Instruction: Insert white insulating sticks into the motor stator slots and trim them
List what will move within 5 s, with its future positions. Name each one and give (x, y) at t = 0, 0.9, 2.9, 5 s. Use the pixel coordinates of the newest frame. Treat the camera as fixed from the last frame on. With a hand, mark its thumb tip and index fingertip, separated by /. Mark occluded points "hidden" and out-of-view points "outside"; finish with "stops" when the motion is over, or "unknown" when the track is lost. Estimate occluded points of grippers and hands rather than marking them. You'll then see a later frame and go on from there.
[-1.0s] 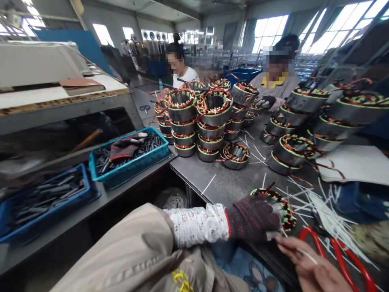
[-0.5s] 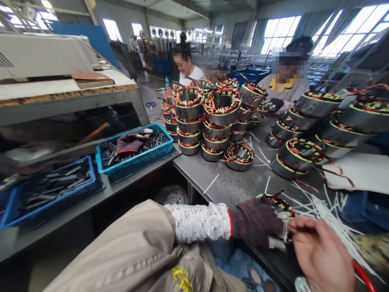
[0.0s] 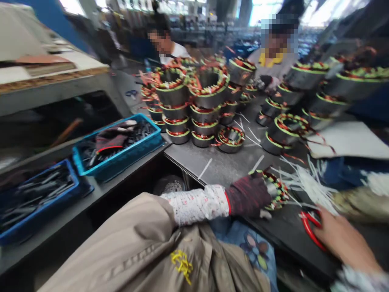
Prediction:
copper-wound motor stator: (270, 190) (260, 187) (242, 121) (245, 122)
copper-wound motor stator: (289, 130) (289, 130) (289, 130) (272, 186)
red-handled scissors: (313, 223) (302, 210) (312, 200) (312, 200)
left hand: (271, 218)/(274, 194) (260, 212)/(253, 193) (248, 143)/(236, 135) (285, 194)/(277, 190)
right hand: (308, 221)/(309, 214) (290, 202)/(290, 192) (280, 216)/(282, 206) (354, 202)/(356, 203)

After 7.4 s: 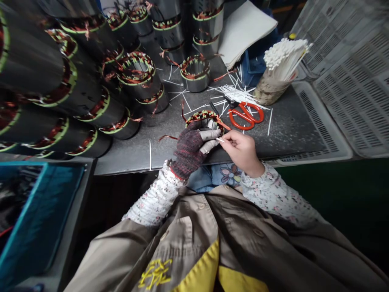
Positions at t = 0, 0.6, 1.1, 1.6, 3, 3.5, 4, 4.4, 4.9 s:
copper-wound motor stator: (203, 130) (205, 129) (211, 133) (211, 131) (205, 129) stops
thin white stick: (220, 140) (221, 142) (222, 123) (219, 114) hidden hidden hidden hidden hidden
thin white stick: hidden hidden hidden hidden (235, 133) (233, 147) (234, 140) (223, 138) (224, 137)
left hand: (218, 141)/(221, 135) (217, 143)/(213, 141) (225, 155)/(225, 139) (206, 144)/(207, 141) (218, 144)/(215, 124) (219, 142)/(214, 119) (216, 137)/(211, 112) (216, 135)/(218, 132) (217, 134)/(218, 131)
right hand: (221, 140)/(222, 147) (241, 143)/(235, 157) (223, 129)/(219, 135) (210, 151)/(215, 150) (246, 159)/(241, 162) (245, 158)/(248, 168) (227, 147)/(228, 144) (226, 139)/(217, 143) (225, 136)/(223, 139)

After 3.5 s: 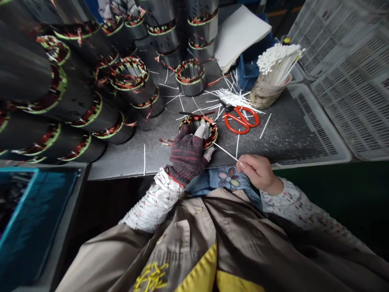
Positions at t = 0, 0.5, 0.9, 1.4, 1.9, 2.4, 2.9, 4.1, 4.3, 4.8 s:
thin white stick: (227, 152) (226, 146) (215, 144) (217, 143) (219, 145) (225, 156) (220, 144) (214, 142) (214, 145) (213, 146)
left hand: (213, 148)/(207, 125) (209, 143)/(203, 118) (209, 141)/(212, 138) (210, 140)/(211, 137) (211, 141)/(209, 129) (210, 143)/(205, 120) (215, 147)/(202, 117) (211, 144)/(215, 137) stops
right hand: (239, 164)/(242, 174) (220, 153)/(221, 150) (217, 146)/(210, 149) (217, 142)/(216, 145) (219, 147)/(220, 154) (219, 159)/(222, 163) (223, 151)/(226, 156) (213, 141)/(218, 147) (216, 146)/(218, 154) (213, 147)/(218, 154)

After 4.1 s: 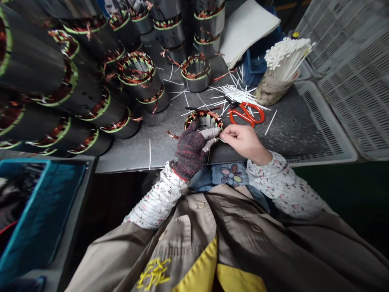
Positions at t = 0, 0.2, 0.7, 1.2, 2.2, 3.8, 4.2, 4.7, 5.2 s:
thin white stick: (219, 137) (219, 140) (218, 140) (218, 140) (214, 111) (222, 148) stops
thin white stick: hidden hidden hidden hidden hidden (332, 41) (286, 89) (234, 130) (229, 138)
left hand: (217, 138)/(220, 131) (216, 138)/(221, 131) (216, 140)/(221, 132) (214, 139)/(220, 133) (200, 141)/(202, 138) (213, 139)/(209, 134) (214, 139)/(209, 133) (214, 140)/(211, 131) (212, 144)/(210, 121)
right hand: (218, 136)/(222, 142) (221, 141)/(223, 149) (219, 142)/(224, 149) (221, 141)/(227, 153) (222, 144)/(213, 142) (350, 25)/(328, 41) (300, 64)/(303, 65) (242, 153)/(237, 155) (243, 168)/(238, 170)

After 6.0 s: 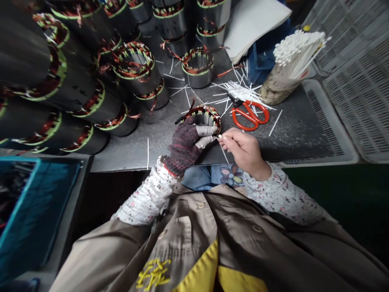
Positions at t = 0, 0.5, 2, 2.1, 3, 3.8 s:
copper-wound motor stator: (202, 125) (201, 125) (200, 131) (199, 131) (199, 131) (173, 124)
red-handled scissors: (247, 112) (247, 112) (243, 116) (249, 119) (250, 141) (246, 126)
thin white stick: (219, 138) (217, 139) (223, 151) (222, 148) (222, 149) hidden
left hand: (213, 137)/(217, 131) (214, 139)/(216, 135) (210, 152)/(200, 140) (209, 154)/(199, 139) (210, 153)/(200, 140) (160, 102)/(175, 108)
right hand: (222, 137)/(219, 146) (213, 138)/(222, 146) (249, 121)/(241, 102) (249, 125)/(243, 104) (241, 138)/(236, 126) (241, 128)/(240, 119)

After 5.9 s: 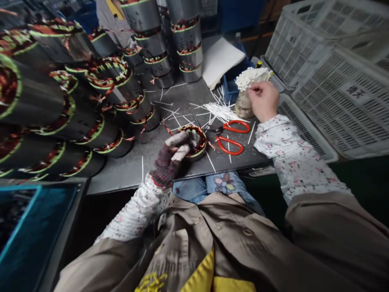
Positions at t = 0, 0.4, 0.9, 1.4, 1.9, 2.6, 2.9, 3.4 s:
copper-wound motor stator: (190, 143) (184, 142) (186, 142) (185, 142) stops
thin white stick: (254, 90) (239, 117) (214, 162) (210, 156) (206, 155) (201, 152) (205, 147) (195, 138)
left hand: (188, 151)/(185, 138) (212, 168)/(210, 158) (203, 152)/(201, 146) (206, 155)/(194, 132) (205, 154)/(194, 131) (198, 153)/(203, 147) (199, 152)/(199, 142) (205, 153)/(191, 130)

